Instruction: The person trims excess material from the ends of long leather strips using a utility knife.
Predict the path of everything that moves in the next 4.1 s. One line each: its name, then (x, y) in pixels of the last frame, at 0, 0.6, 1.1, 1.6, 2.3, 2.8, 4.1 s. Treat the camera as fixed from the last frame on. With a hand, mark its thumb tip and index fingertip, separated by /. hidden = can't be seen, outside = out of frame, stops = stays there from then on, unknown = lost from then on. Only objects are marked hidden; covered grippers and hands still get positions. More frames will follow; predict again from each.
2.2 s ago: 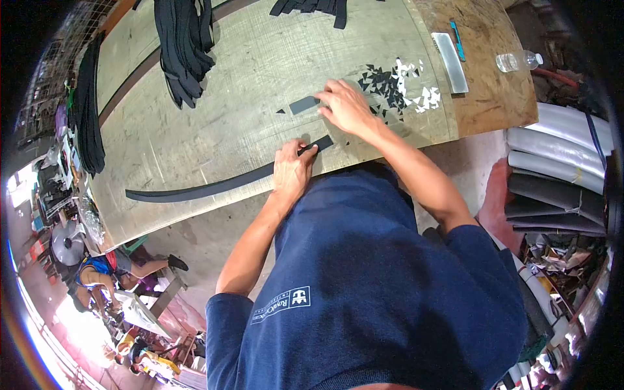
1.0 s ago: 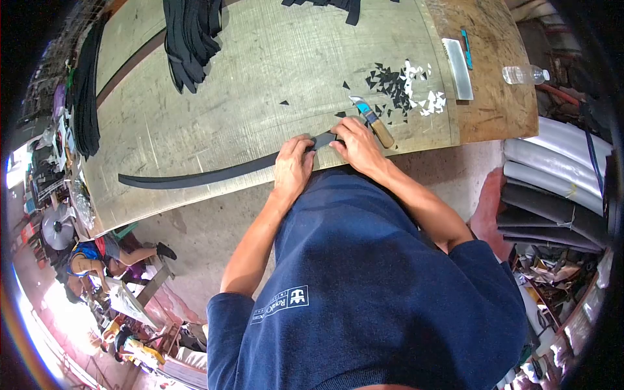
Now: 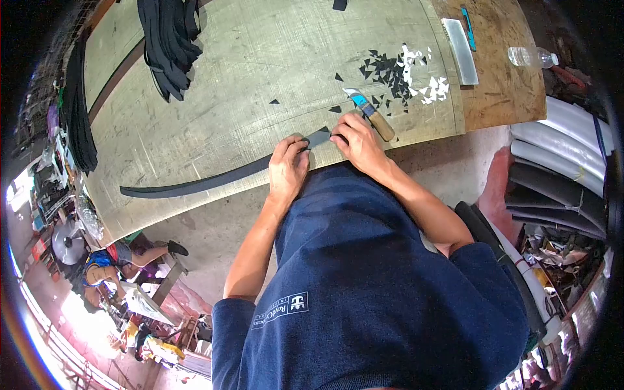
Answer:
wooden-handled knife with blue tape: (370, 113) (370, 113) (370, 113) (370, 113) (370, 113) (366, 107) (331, 136)
left hand: (305, 154)/(305, 145) (305, 154)/(304, 144) (304, 154)/(304, 144) (306, 154)/(305, 146) (315, 158)/(322, 140) (318, 158)/(322, 137) (321, 159)/(320, 137)
right hand: (334, 139)/(337, 132) (329, 140)/(334, 131) (329, 139)/(327, 124) (329, 139)/(324, 133) (331, 139)/(326, 133) (375, 122)/(377, 107) (342, 146)/(328, 129)

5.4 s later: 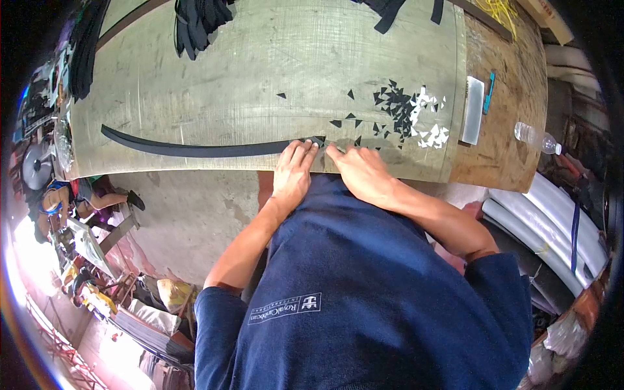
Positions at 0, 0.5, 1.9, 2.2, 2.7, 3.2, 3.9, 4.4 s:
long black leather strip: (209, 152) (209, 156) (117, 143) (119, 138) (125, 133) (157, 145) (204, 163) (199, 163)
small gray pointed template: (311, 140) (311, 140) (316, 145) (317, 145) (316, 145) (317, 143) (299, 104) (299, 104)
wooden-handled knife with blue tape: (330, 146) (346, 136) (323, 158) (324, 156) (322, 156) (329, 166) (360, 129) (363, 130)
left hand: (307, 163)/(315, 145) (307, 163)/(315, 146) (300, 155)/(317, 147) (303, 157)/(318, 151) (302, 156)/(320, 148) (304, 154)/(319, 149) (304, 139)/(311, 127) (296, 158)/(297, 136)
right hand: (347, 165)/(334, 145) (357, 152)/(351, 141) (312, 182)/(324, 168) (314, 177)/(321, 171) (311, 179)/(327, 161) (322, 183)/(333, 169) (358, 148)/(364, 130) (309, 156)/(309, 145)

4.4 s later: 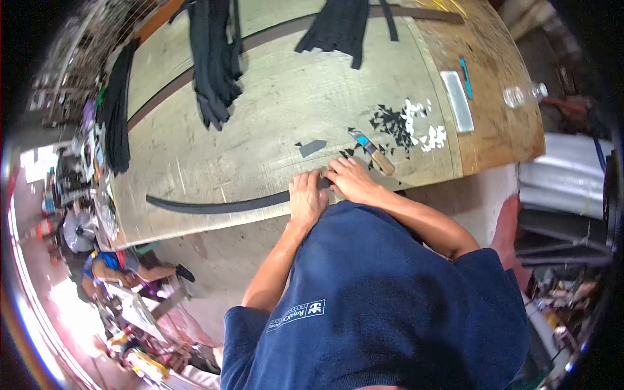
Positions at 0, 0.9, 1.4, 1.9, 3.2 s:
long black leather strip: (242, 206) (188, 217) (91, 127) (74, 68) outside
left hand: (322, 192)/(318, 173) (227, 212)/(234, 207) (189, 209)/(205, 195) (180, 196)/(191, 180) (219, 125)/(209, 117)
right hand: (332, 187)/(330, 178) (232, 192)/(235, 213) (72, 138)/(75, 140) (103, 34)/(109, 37) (327, 18)/(333, 19)

